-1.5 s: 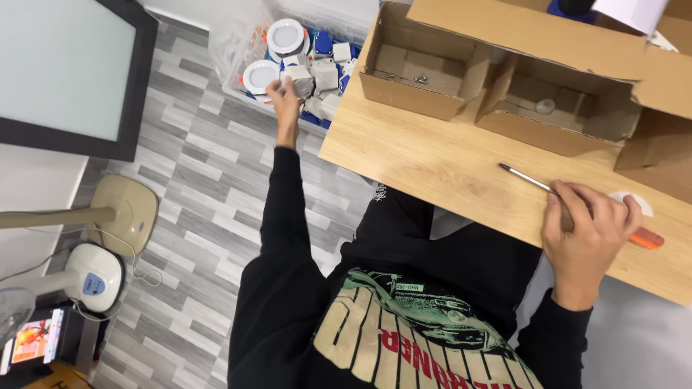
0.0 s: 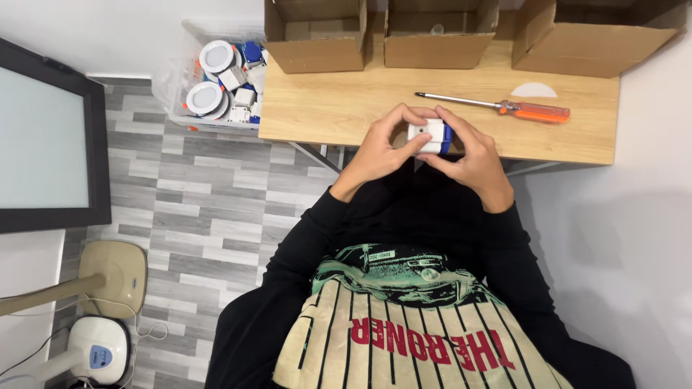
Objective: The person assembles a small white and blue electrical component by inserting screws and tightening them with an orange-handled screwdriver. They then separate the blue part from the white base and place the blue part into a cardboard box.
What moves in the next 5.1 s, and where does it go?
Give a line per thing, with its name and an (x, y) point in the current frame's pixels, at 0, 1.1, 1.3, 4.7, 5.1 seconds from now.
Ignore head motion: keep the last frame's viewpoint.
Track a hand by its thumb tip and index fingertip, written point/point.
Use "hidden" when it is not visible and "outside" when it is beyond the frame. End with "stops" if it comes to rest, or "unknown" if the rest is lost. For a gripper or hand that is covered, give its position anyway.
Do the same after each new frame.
white and blue electrical component: (429, 136) (434, 125) (431, 126) (415, 121) (414, 110)
small round white plastic cap: (421, 132) (423, 130) (421, 131) hidden (432, 32)
left hand: (432, 140)/(431, 125) (436, 125)/(444, 108) (443, 128)/(429, 113) (428, 141)/(427, 106) (425, 129)/(424, 95)

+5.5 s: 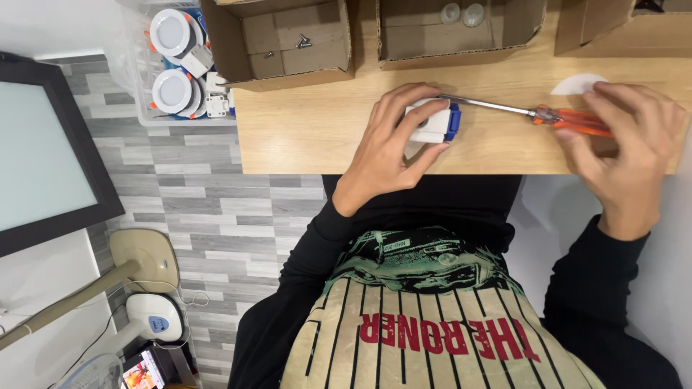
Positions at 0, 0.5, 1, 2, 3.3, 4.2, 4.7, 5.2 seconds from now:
orange-handled screwdriver: (532, 112) (567, 125) (559, 156) stops
right hand: (560, 119)/(587, 98) (598, 144)/(633, 132) (626, 173)/(632, 161) (593, 181)/(613, 166) (609, 164)/(601, 158) (603, 169)/(612, 161) (604, 164)/(603, 157) (616, 154)/(595, 150)

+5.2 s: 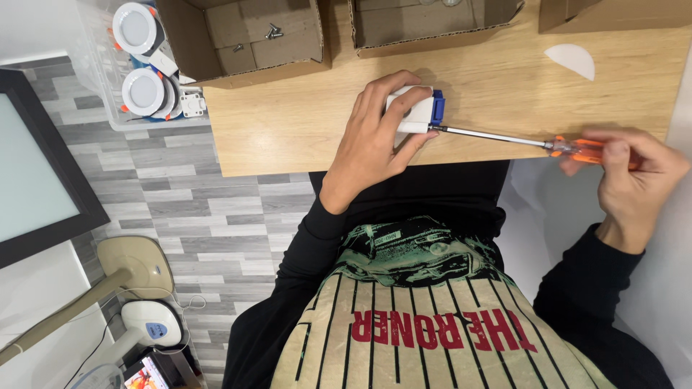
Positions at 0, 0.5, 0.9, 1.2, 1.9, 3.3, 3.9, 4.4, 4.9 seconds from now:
orange-handled screwdriver: (545, 145) (548, 144) (546, 148) (549, 146) (548, 148) (548, 146) (557, 144) (567, 147) (578, 147)
small metal screw: hidden hidden hidden hidden hidden (433, 128) (437, 126) (385, 103) (325, 76)
left hand: (437, 129)/(427, 90) (436, 130)/(427, 91) (433, 130)/(426, 91) (429, 132)/(425, 92) (428, 133)/(425, 92) (430, 130)/(427, 91) (447, 143)/(443, 108) (414, 132)/(400, 127) (327, 67)/(284, 65)
right hand: (608, 136)/(586, 132) (587, 162)/(613, 144) (593, 151)/(600, 143) (587, 163)/(614, 150) (591, 162)/(609, 155) (585, 174)/(603, 132) (598, 161)/(617, 153) (613, 166)/(632, 158) (626, 169)/(645, 159)

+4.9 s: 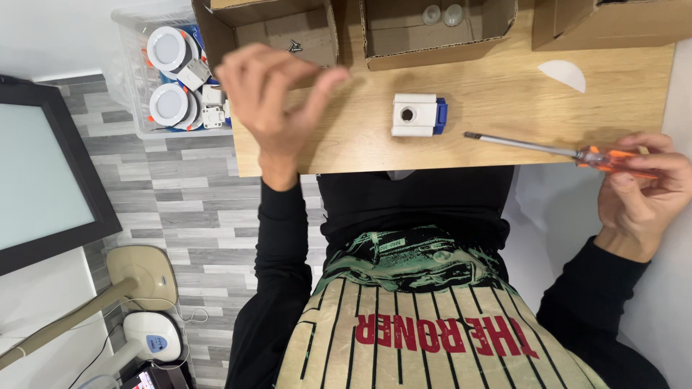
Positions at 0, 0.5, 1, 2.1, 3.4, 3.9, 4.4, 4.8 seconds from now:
orange-handled screwdriver: (572, 153) (585, 134) (568, 146) (542, 152) (537, 157) (537, 155) (542, 157) (536, 159)
small metal screw: (339, 83) (280, 54) stops
left hand: (343, 69)/(306, 67) (439, 153)/(426, 85) (429, 137)/(426, 109) (441, 149)/(439, 113) stops
right hand: (617, 173)/(635, 164) (654, 157)/(657, 146) (650, 157)/(641, 149) (619, 157)/(611, 148) (588, 147)/(582, 150) (603, 154)/(587, 139) (588, 168)/(604, 157) (590, 143)/(577, 153)

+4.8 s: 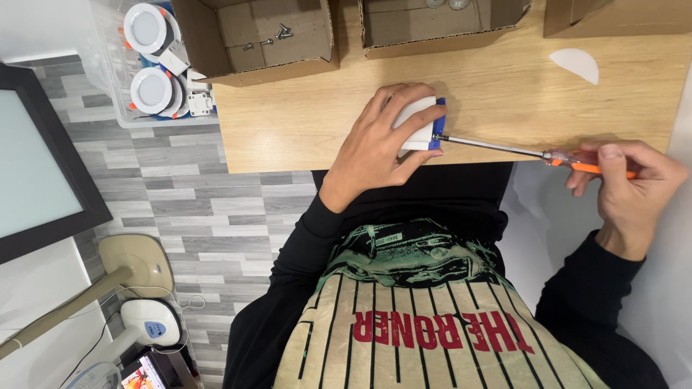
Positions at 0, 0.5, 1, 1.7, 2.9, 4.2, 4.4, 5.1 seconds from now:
orange-handled screwdriver: (543, 155) (548, 151) (548, 154) (549, 159) (544, 153) (545, 164) (539, 161) (558, 155)
left hand: (442, 148)/(444, 109) (443, 148)/(445, 109) (441, 147)/(443, 111) (433, 141)/(443, 110) (430, 136)/(441, 111) (435, 139)/(440, 112) (431, 137)/(437, 111) (448, 135)/(443, 111)
right hand: (603, 139)/(588, 149) (598, 170)/(607, 138) (596, 165)/(602, 153) (597, 168)/(613, 161) (582, 158)/(596, 137) (617, 159)/(633, 166) (639, 160)/(624, 132) (598, 176)/(619, 162)

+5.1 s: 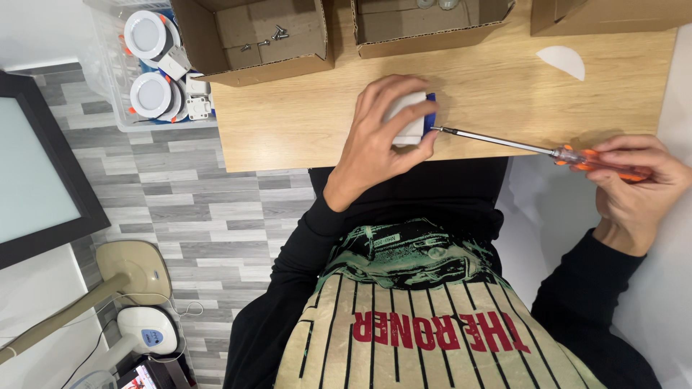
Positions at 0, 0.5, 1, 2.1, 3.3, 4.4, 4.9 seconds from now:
orange-handled screwdriver: (550, 152) (569, 144) (571, 138) (555, 148) (545, 153) (542, 155) (538, 159)
small metal screw: (435, 129) hidden hidden (273, 52) stops
left hand: (440, 132)/(435, 108) (341, 85)/(341, 81) (320, 71)/(298, 74) (437, 143)/(425, 125) (431, 139)/(447, 129) stops
right hand: (589, 172)/(609, 158) (616, 173)/(628, 154) (625, 167)/(635, 147) (627, 157)/(629, 148) (616, 146)/(601, 147) (580, 173)/(600, 158) (602, 146)/(583, 148)

